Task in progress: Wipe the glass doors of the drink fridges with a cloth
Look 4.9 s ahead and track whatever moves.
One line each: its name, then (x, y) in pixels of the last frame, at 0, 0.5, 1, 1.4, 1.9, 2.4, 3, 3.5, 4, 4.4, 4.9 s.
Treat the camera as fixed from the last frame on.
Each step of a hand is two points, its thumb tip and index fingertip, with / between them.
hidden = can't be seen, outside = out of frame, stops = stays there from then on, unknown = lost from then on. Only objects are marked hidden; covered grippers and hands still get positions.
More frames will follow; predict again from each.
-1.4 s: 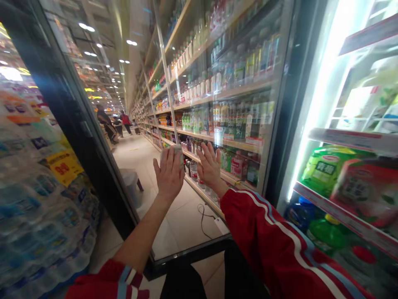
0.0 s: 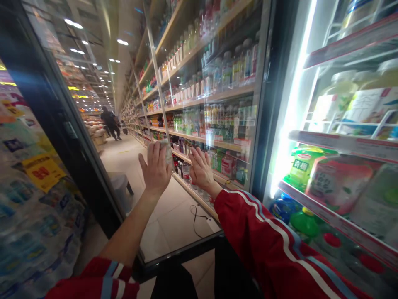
grey cleaning cloth: (160, 153) (174, 155) (175, 155) (173, 155) (180, 156) (193, 152) (203, 151) (221, 144) (219, 144) (227, 142) (237, 139)
left hand: (172, 163)/(167, 147) (181, 166)/(180, 151) (182, 167)/(175, 149) (160, 170)/(152, 155) (162, 169)/(153, 154) (178, 168)/(179, 158) (180, 168)/(182, 155) (190, 154)/(191, 138) stops
right hand: (192, 168)/(187, 154) (197, 166)/(193, 152) (183, 166)/(175, 153) (169, 171)/(166, 159) (181, 171)/(175, 161) (191, 165)/(187, 154) (200, 165)/(197, 155) (216, 153)/(214, 142) (214, 152)/(211, 141) (223, 148)/(222, 136) (229, 145)/(231, 132)

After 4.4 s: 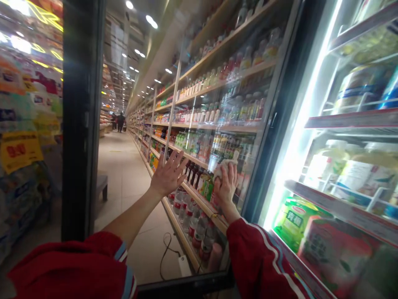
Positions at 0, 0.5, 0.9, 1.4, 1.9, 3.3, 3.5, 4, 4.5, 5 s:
grey cleaning cloth: (225, 173) (235, 173) (237, 165) (223, 162) (190, 160) (160, 152) (125, 141) (133, 146) (176, 154) (185, 153)
left hand: (186, 174)/(190, 160) (185, 175)/(189, 160) (186, 175)/(190, 161) (186, 175)/(189, 161) (187, 175)/(188, 160) (164, 167)/(168, 151) (139, 154)/(132, 137) (145, 160)/(144, 144) (176, 168)/(181, 157) (189, 167)/(193, 154)
right hand: (219, 178)/(222, 166) (226, 176)/(231, 165) (229, 172)/(238, 159) (215, 169)/(222, 155) (195, 169)/(195, 154) (205, 157)/(213, 143) (205, 157)/(213, 143) (205, 157)/(214, 143) (206, 157)/(215, 142) (209, 159)/(214, 145)

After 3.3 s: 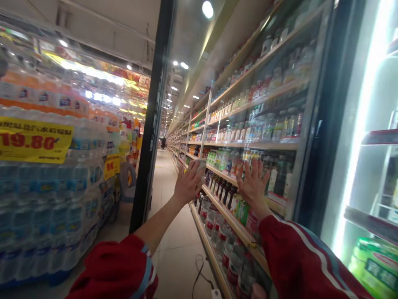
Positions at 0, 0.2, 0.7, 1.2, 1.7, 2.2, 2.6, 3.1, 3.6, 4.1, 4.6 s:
grey cleaning cloth: (198, 169) (175, 161) (179, 165) (211, 171) (218, 171) (222, 175) (215, 175) (196, 168) (177, 170) (180, 170) (202, 177)
left hand: (201, 182)/(204, 169) (182, 171)/(179, 158) (187, 175)/(186, 163) (211, 184)/(215, 174) (222, 184)/(225, 172) (227, 187)/(230, 176) (220, 186)/(223, 175) (201, 181)/(203, 170) (180, 181)/(184, 171) (183, 184)/(187, 172) (200, 189)/(206, 180)
right hand: (238, 175)/(245, 161) (237, 175)/(245, 161) (238, 175)/(246, 161) (239, 176)/(247, 161) (242, 177)/(246, 163) (238, 176)/(246, 163) (239, 176)/(246, 162) (240, 177)/(247, 162) (232, 176)/(239, 162) (218, 177)/(218, 164) (218, 178)/(218, 163)

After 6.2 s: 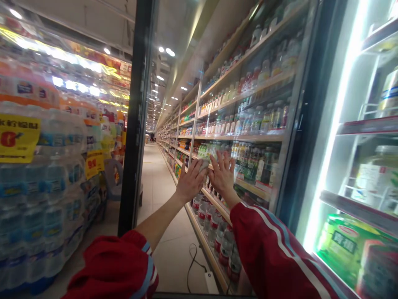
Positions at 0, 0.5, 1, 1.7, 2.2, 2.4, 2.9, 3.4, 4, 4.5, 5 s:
grey cleaning cloth: (201, 167) (202, 168) (195, 172) (178, 157) (190, 160) (183, 154) (185, 154) (212, 158) (206, 164) (214, 169) (220, 169)
left hand: (203, 179)/(207, 169) (205, 180)/(207, 170) (199, 184)/(202, 173) (184, 169)/(184, 157) (193, 172)/(197, 161) (189, 164)/(189, 152) (193, 168)/(194, 155) (213, 173)/(215, 158) (195, 168)/(197, 154) (197, 170)/(198, 156) (200, 170)/(202, 157)
right hand: (209, 169)/(209, 156) (209, 170)/(209, 156) (210, 169)/(210, 156) (210, 169)/(210, 156) (210, 170)/(210, 155) (211, 169)/(210, 156) (211, 169)/(210, 156) (213, 170)/(216, 154) (200, 173)/(203, 162) (206, 177)/(209, 166) (212, 177)/(215, 166)

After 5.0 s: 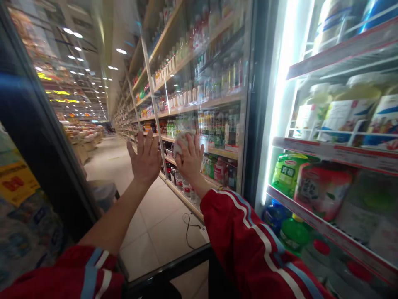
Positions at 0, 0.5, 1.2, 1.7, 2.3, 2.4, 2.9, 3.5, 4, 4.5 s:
grey cleaning cloth: (184, 144) (196, 144) (217, 142) (203, 151) (214, 141) (207, 143) (214, 136) (208, 129) (210, 124) (199, 123)
left hand: (161, 151)/(159, 136) (172, 150)/(173, 136) (178, 154)/(175, 135) (177, 153)/(175, 135) (175, 152)/(174, 135) (175, 153)/(173, 135) (174, 152)/(173, 135) (165, 142)/(161, 124) (159, 142)/(157, 124) (157, 142)/(157, 125)
right hand: (178, 154)/(177, 141) (189, 154)/(188, 142) (210, 151)/(210, 138) (197, 160)/(196, 149) (208, 149)/(208, 137) (202, 152)/(199, 140) (209, 145)/(208, 132) (202, 140)/(201, 126) (205, 132)/(205, 117) (194, 133)/(191, 119)

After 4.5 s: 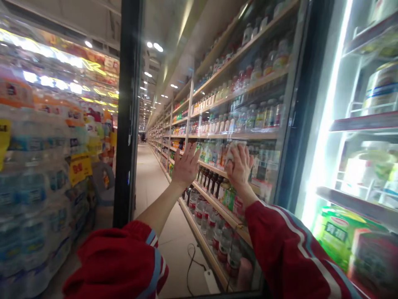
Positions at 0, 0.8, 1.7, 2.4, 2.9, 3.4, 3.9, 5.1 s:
grey cleaning cloth: (237, 154) (224, 155) (211, 153) (195, 156) (195, 155) (165, 154) (168, 159) (180, 163)
left hand: (198, 163)/(201, 149) (195, 162)/(194, 146) (175, 169)/(179, 156) (174, 168)/(176, 155) (202, 167)/(199, 151) (171, 164)/(170, 151) (173, 169)/(173, 155) (184, 174)/(185, 160)
right hand: (230, 161)/(230, 149) (215, 163)/(215, 151) (203, 162)/(202, 151) (191, 165)/(189, 152) (216, 160)/(220, 144) (215, 158)/(220, 143) (206, 161)/(205, 148) (201, 161)/(199, 147)

